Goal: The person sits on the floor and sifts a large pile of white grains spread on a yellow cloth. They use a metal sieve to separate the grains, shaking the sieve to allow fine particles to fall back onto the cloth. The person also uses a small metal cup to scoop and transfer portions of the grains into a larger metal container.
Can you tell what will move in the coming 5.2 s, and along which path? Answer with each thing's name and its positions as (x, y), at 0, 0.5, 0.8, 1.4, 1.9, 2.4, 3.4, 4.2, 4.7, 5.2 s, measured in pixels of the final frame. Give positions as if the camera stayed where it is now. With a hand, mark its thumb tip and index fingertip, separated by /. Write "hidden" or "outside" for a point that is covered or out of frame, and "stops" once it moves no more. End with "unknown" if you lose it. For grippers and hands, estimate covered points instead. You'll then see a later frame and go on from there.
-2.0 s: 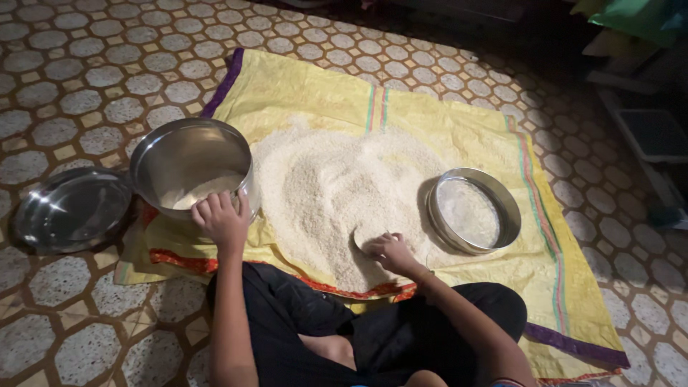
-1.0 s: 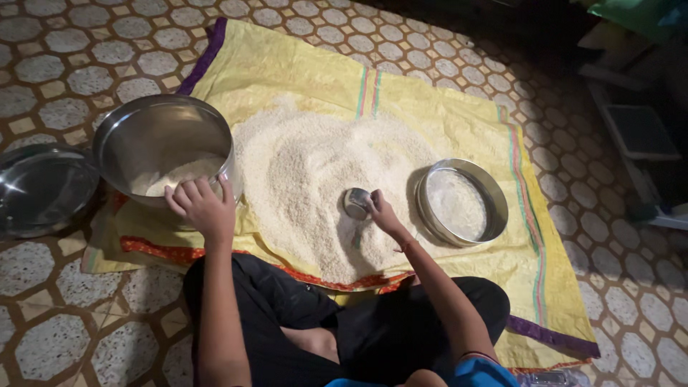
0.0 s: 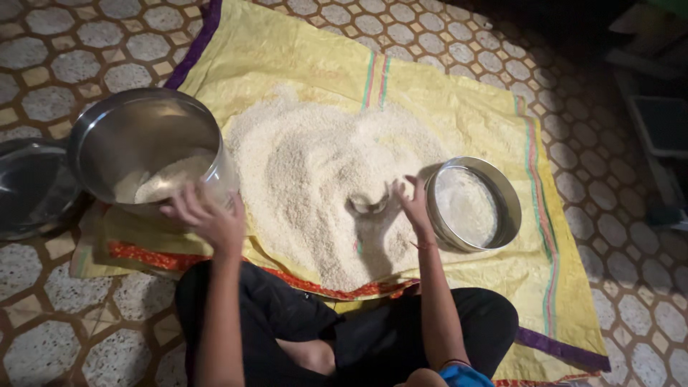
small steel cup: (368, 201) (368, 201) (368, 201) (368, 201) hidden hidden hidden (364, 219) (370, 214) (379, 231)
left hand: (236, 187)/(208, 177) (301, 164)/(285, 156) (313, 143)/(308, 136) (343, 146)/(343, 155) (360, 174)/(367, 176) (380, 203)/(368, 185) (349, 243)/(340, 221) (342, 252)/(335, 228) (345, 231)/(329, 212) (454, 253)/(455, 236)
right hand: (391, 192)/(403, 178) (416, 178)/(417, 172) (405, 152)/(399, 152) (392, 151)/(377, 158) (407, 173)/(384, 176) (396, 204)/(393, 194) (359, 240)/(394, 204) (363, 223)/(368, 220) (388, 208)/(383, 205) (380, 228)/(377, 230)

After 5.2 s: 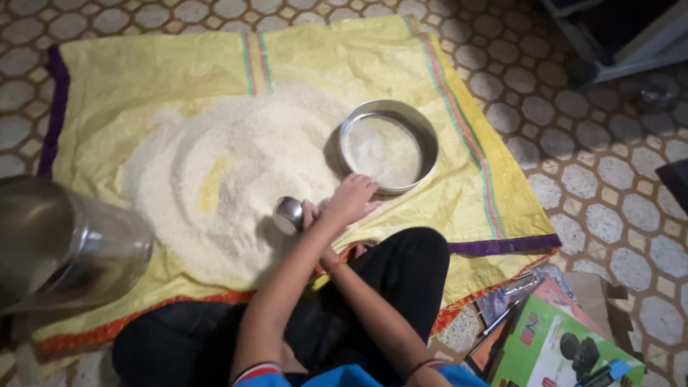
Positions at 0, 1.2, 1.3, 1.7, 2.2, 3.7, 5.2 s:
small steel cup: (289, 214) (294, 239) (295, 236) (299, 246) (292, 233) (277, 247) (274, 214)
round metal sieve: (388, 146) (233, 149) (234, 153) (259, 170) (191, 142) (339, 128) (433, 162)
left hand: (375, 204)/(371, 188) (173, 209)/(186, 183) (173, 213)/(185, 186) (206, 236)/(221, 207) (152, 192)/(156, 175) (315, 198)/(325, 188) (245, 225)/(255, 213)
right hand: (298, 209)/(299, 211) (299, 213)/(303, 233) (299, 213)/(303, 232) (300, 216)/(305, 218) (299, 212)/(302, 216) (266, 237)/(281, 226) (346, 167)/(362, 155)

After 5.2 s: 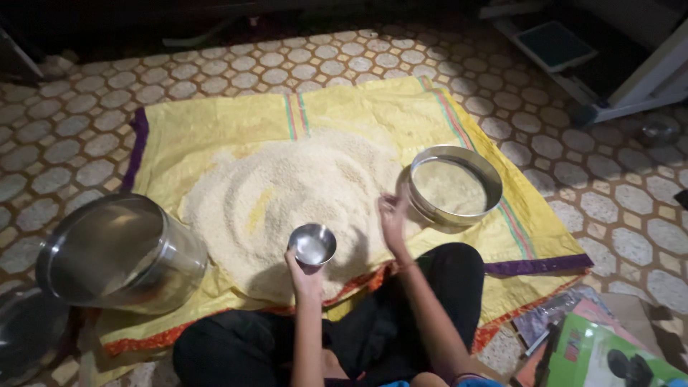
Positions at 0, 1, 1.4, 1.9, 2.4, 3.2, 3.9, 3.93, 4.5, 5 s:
small steel cup: (312, 245) (322, 259) (386, 207) (370, 215) (369, 215) (362, 216) (350, 210) (349, 209) (343, 212) (337, 218)
left hand: (292, 248)/(298, 240) (304, 246)/(306, 236) (264, 250)/(237, 249) (263, 244)/(239, 243) (273, 243)/(255, 239) (275, 240)/(252, 232) (269, 236)/(249, 228) (268, 236)/(249, 228) (268, 237)/(247, 232) (273, 232)/(255, 231)
right hand: (382, 197)/(394, 188) (337, 242)/(318, 243) (375, 208)/(385, 196) (363, 224)/(371, 201) (361, 221)/(371, 200) (351, 219)/(369, 201) (340, 209)/(357, 195) (340, 209)/(356, 193) (339, 220)/(345, 198) (332, 225)/(340, 204)

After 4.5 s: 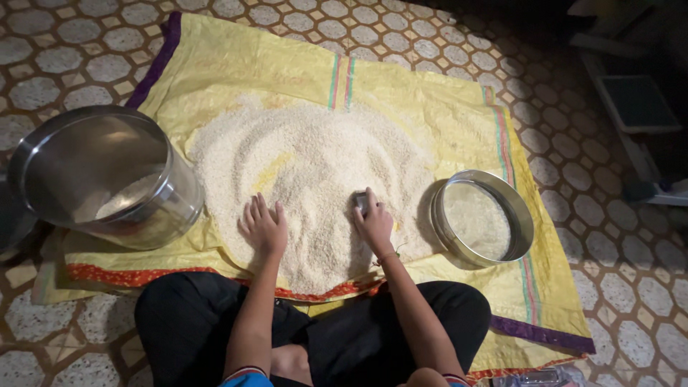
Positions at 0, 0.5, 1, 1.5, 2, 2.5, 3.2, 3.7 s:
left hand: (279, 205)/(258, 194) (285, 203)/(267, 195) (293, 209)/(280, 201) (301, 203)/(300, 191) (302, 201)/(309, 190) (303, 203)/(314, 192) (296, 199)/(316, 189) (295, 200)/(313, 189)
right hand: (355, 209)/(369, 188) (348, 212)/(362, 192) (342, 208)/(361, 194) (351, 204)/(363, 196) (356, 206)/(360, 202) (359, 204)/(357, 202) (356, 203)/(352, 202) (356, 203)/(347, 203)

